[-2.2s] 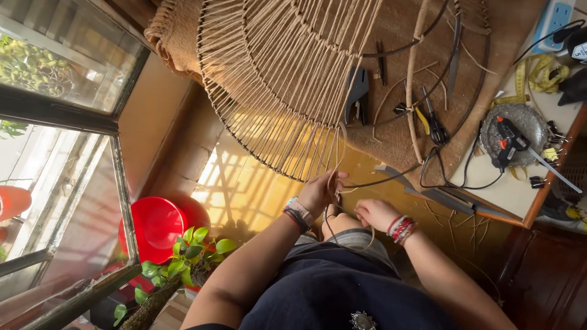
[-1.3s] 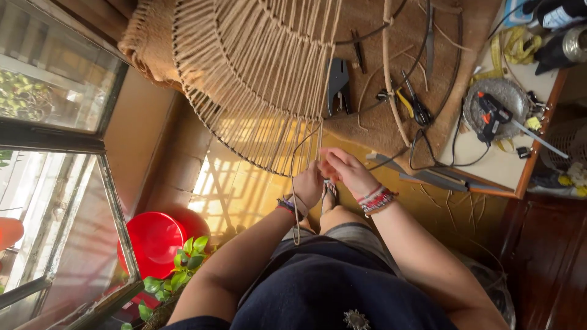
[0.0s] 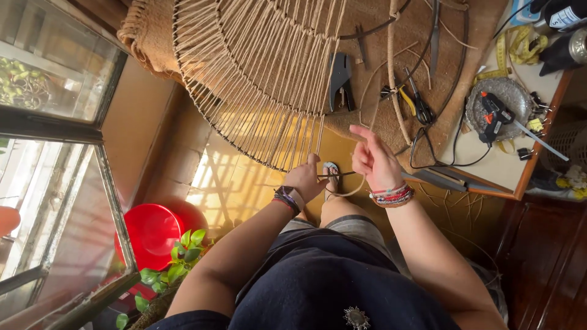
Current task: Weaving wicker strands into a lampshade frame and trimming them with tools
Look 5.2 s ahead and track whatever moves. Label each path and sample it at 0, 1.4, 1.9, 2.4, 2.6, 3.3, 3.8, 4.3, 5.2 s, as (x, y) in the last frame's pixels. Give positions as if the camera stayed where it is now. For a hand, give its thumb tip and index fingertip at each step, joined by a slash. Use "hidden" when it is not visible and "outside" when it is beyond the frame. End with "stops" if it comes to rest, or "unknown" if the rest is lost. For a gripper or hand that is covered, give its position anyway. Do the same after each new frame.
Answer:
wicker and wire lampshade frame: (316, 50) (316, 50) (316, 50) (323, 28) (326, 19) (318, 20) (304, 8) (304, 8) (307, 39)
long wicker strand: (353, 191) (333, 48) (362, 58) outside outside (306, 107) (271, 176) (279, 123) (294, 131)
left hand: (329, 182)/(317, 159) (348, 45)/(339, 31) (347, 32)/(338, 43) (328, 19)/(323, 43) (309, 5)/(306, 31) (287, 134)/(284, 143) (274, 115)/(275, 129) (271, 119)/(277, 124) (289, 112)/(297, 113)
right hand: (368, 143)/(351, 137) (357, 23)/(353, 37) (368, 56)/(365, 65) outside outside (365, 14)/(366, 21) (288, 166)/(295, 171) (308, 170)/(309, 179) (312, 158)/(313, 157)

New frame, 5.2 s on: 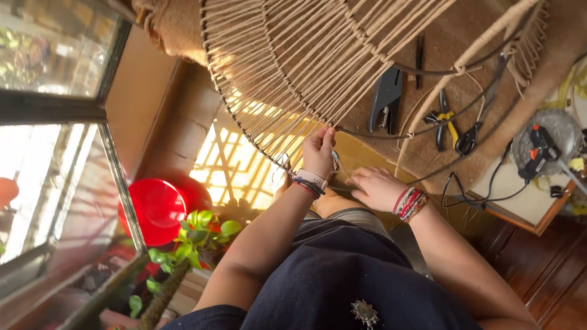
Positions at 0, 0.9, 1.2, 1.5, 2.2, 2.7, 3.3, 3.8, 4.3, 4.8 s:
long wicker strand: (333, 151) (340, 167) (356, 171) (374, 117) (309, 197) (311, 207) (337, 184) (337, 162) (322, 157) (291, 232)
left hand: (331, 129)/(338, 130) (331, 132)/(337, 133) (343, 129)/(347, 133) (347, 145)/(351, 143) (315, 170)/(313, 190) (309, 180)/(319, 195) (297, 180)/(302, 179) (299, 177)/(301, 180) (297, 167)/(299, 167) (289, 186)/(292, 186)
right hand: (352, 186)/(351, 182) (349, 118)/(345, 123) (342, 127)/(339, 136) (373, 115)/(366, 115) (323, 220)/(323, 226) (318, 220)/(321, 227) (340, 188)/(330, 188) (327, 181)/(325, 180) (328, 162)/(324, 162) (304, 248)/(298, 243)

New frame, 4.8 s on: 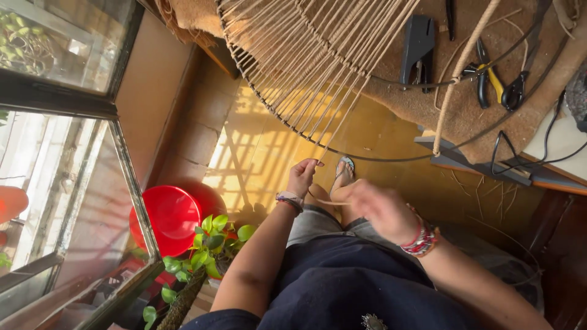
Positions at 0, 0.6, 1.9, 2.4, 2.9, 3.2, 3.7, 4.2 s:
long wicker strand: (326, 201) (392, 175) (410, 75) (401, 118) (396, 120) (369, 118) (378, 89) outside
left hand: (315, 160)/(318, 161) (334, 121)/(327, 134) (394, 58)/(386, 62) (374, 125)/(361, 131) (379, 132)/(369, 129) (354, 156)/(357, 156) (298, 104)/(301, 105) outside
right hand: (354, 198)/(344, 196) (328, 138)/(330, 147) (373, 97)/(371, 96) (380, 86)/(372, 77) (382, 73)/(377, 88) (378, 73)/(379, 77) (392, 44)/(394, 49) outside

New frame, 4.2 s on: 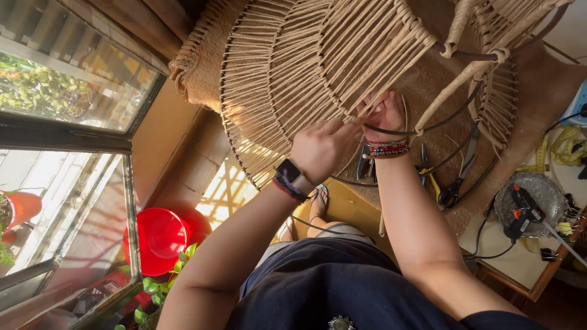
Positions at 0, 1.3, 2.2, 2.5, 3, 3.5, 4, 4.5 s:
long wicker strand: (367, 112) (402, 169) (400, 90) (415, 67) (446, 26) (449, 20) (437, 17) (428, 40)
left hand: (355, 133)/(359, 126) (338, 200)/(325, 197) (378, 160)/(396, 150) (393, 81)/(395, 70) (456, 30)/(439, 37) (458, 37)/(451, 38) (445, 31)/(432, 35) (418, 59)/(421, 83)
right hand: (392, 91)/(380, 102) (366, 122)/(367, 132) (388, 93)/(384, 96) (416, 74)/(405, 80) (416, 77)/(408, 81) (362, 129)/(372, 139) (349, 124)/(361, 133) (364, 128)/(370, 133)

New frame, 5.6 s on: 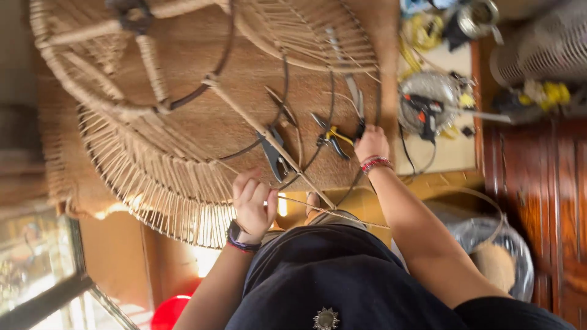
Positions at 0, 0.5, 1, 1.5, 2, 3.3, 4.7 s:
long wicker strand: (307, 204) (282, 220) (248, 259) (234, 254) (243, 236) (174, 136) (199, 146)
black-handled scissors: (360, 121) (383, 137) (252, 155) (227, 157) (210, 134) (213, 130) (356, 132)
left hand: (275, 190)/(269, 197) (246, 203)/(252, 202) (216, 217)/(220, 221) (208, 213)/(215, 215) (213, 198)/(214, 195) (202, 130)/(203, 125) (197, 145)/(195, 154)
right hand: (357, 139)/(366, 127) (388, 157)/(395, 140) (259, 188)/(277, 157) (230, 186)/(259, 164) (207, 161)/(241, 135) (206, 165)/(252, 139) (334, 142)/(339, 140)

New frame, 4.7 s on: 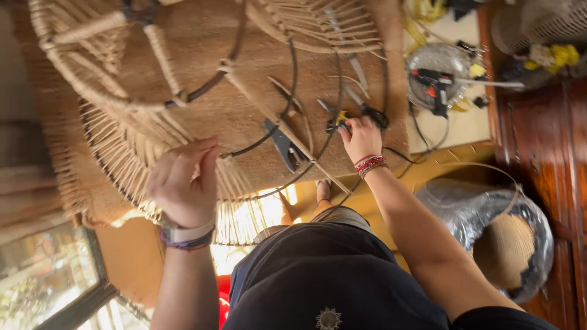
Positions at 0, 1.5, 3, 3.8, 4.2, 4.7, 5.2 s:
long wicker strand: (218, 142) (199, 152) (206, 136) (205, 137) (197, 145) (190, 157) (178, 176)
yellow and black pliers: (339, 118) (339, 118) (360, 130) (293, 108) (274, 106) (279, 101) (280, 99)
small black binder clip: (332, 126) (244, 151) (206, 174) stops
left hand: (216, 141)/(214, 151) (204, 151)/(203, 147) (209, 141)/(206, 136) (211, 142)/(208, 148) (223, 161)/(215, 152) (205, 172)/(203, 161) (182, 198)/(212, 205)
right hand: (345, 127)/(350, 124) (264, 152)/(266, 144) (360, 153)/(373, 144) (319, 125)/(287, 98) (285, 103)/(267, 98) (295, 106)/(269, 90) (296, 107)/(269, 90)

